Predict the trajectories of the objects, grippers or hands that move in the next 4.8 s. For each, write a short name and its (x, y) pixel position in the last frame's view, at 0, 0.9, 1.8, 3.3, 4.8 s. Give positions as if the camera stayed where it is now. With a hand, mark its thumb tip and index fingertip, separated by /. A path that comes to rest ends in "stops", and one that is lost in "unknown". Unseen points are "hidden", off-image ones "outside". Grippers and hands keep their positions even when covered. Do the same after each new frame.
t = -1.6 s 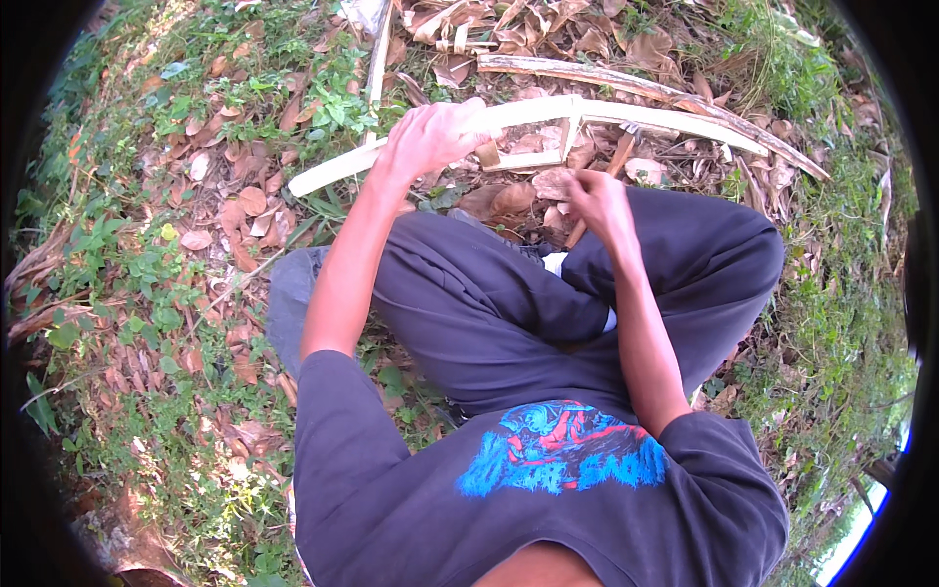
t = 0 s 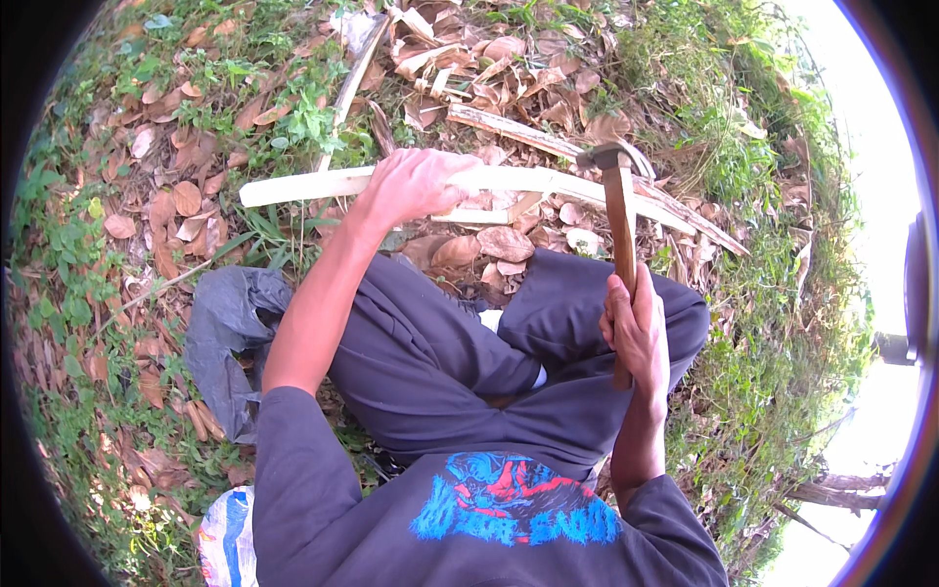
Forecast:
claw hammer with wooden handle: (622, 242) (598, 250) (597, 249) (583, 244) (598, 236)
right hand: (611, 277)/(616, 288) (594, 286)/(610, 293) (590, 277)/(602, 279) (584, 273)/(600, 267) (590, 250)/(606, 258)

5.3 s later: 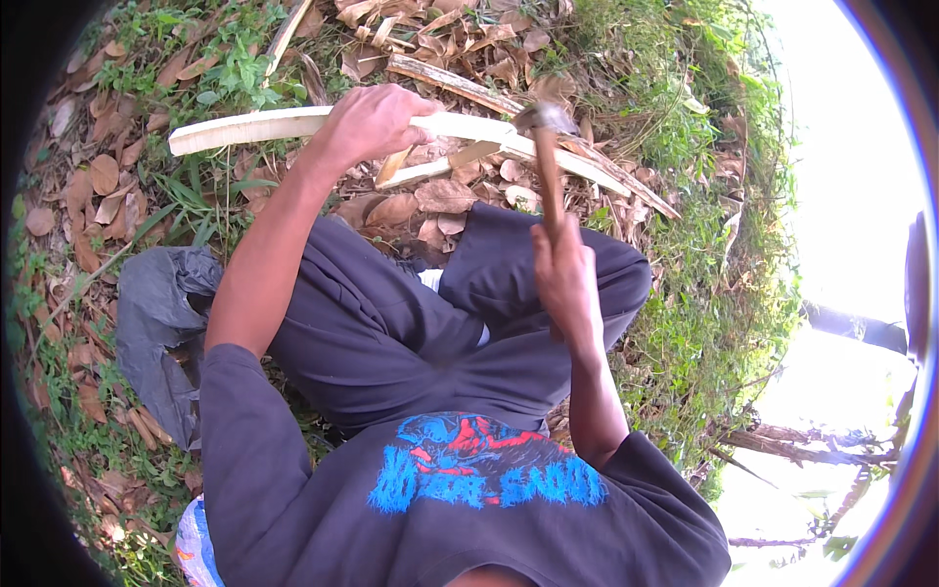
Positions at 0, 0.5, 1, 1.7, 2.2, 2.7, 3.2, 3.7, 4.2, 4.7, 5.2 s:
claw hammer with wooden handle: (552, 198) (625, 198) (562, 196) (503, 218) (492, 213) (501, 221) (530, 250) (561, 248) (577, 206) (553, 212) (621, 198)
pale wooden frame with long slat: (337, 122) (340, 120) (340, 125) (345, 134) (340, 118) (354, 131) (351, 134) (348, 135) (344, 140) stops
left hand: (422, 135)/(433, 107) (423, 133)/(428, 109) (421, 134)/(423, 107) (384, 144)/(403, 106) (369, 123)/(376, 98) (432, 135)/(408, 122) (438, 129)/(405, 122) (451, 134)/(423, 115) (457, 138)/(426, 120) (459, 142)/(439, 120) (454, 147)/(433, 117)
right hand: (540, 227)/(554, 233) (574, 216)/(582, 231) (542, 230)/(557, 235) (494, 221)/(489, 231) (483, 217)/(479, 227) (495, 221)/(488, 238) (520, 257)/(515, 268) (546, 267)/(540, 281) (560, 231)/(564, 239) (542, 232)/(556, 226) (591, 226)/(598, 238)

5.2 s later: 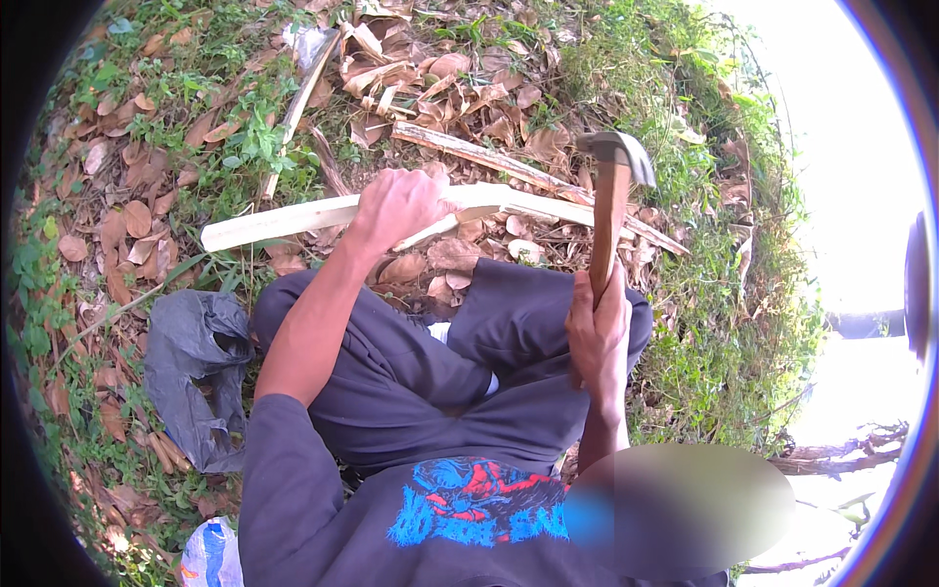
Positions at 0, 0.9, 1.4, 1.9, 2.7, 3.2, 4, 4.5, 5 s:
claw hammer with wooden handle: (606, 242) (601, 249) (589, 264) (511, 205) (497, 198) (484, 192) (483, 196) (510, 200) (534, 214)
pale wooden frame with long slat: (357, 210) (353, 212) (354, 227) (366, 207) (365, 193) (358, 190) (379, 188) (371, 197) (370, 193)
left hand: (455, 210)/(436, 183) (455, 202)/(435, 183) (452, 230)/(429, 207) (413, 209)/(425, 186) (409, 190)/(409, 193) (407, 203)/(397, 198) (413, 194)/(400, 180) (431, 201)/(416, 189) (426, 195)/(422, 179)
right hand: (579, 272)/(588, 283) (559, 276)/(567, 292) (558, 293)/(565, 304) (485, 217)/(490, 188) (471, 220)/(489, 207) (457, 217)/(473, 206) (455, 211)/(475, 188) (478, 213)/(492, 199) (511, 216)/(515, 213)

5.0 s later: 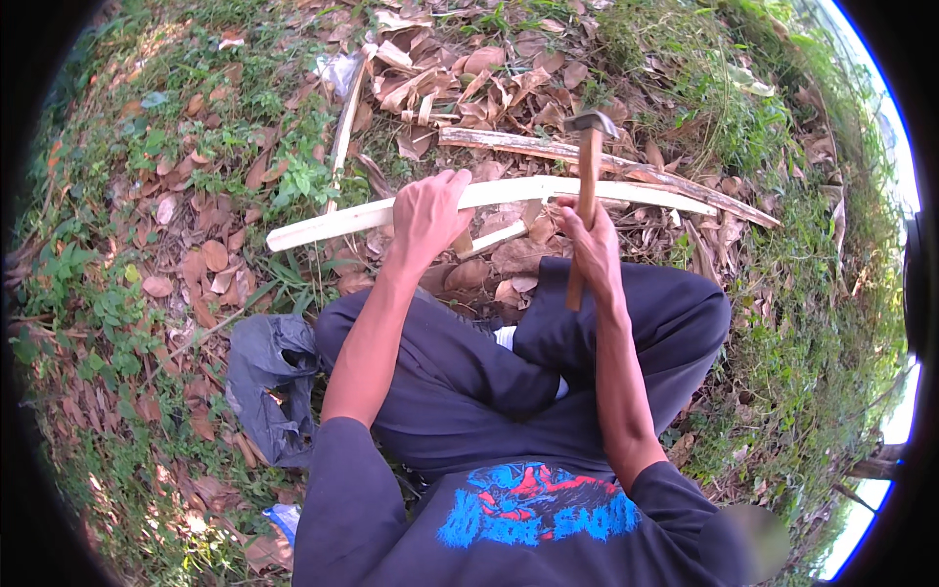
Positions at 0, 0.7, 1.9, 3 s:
claw hammer with wooden handle: (587, 203) (604, 252) (618, 267) (606, 287)
left hand: (468, 200)/(461, 185) (470, 193)/(465, 203) (480, 196)/(480, 199) (476, 192)/(475, 193)
right hand: (561, 208)/(568, 204) (606, 259)/(598, 295) (609, 283)/(602, 313) (607, 296)/(594, 332)

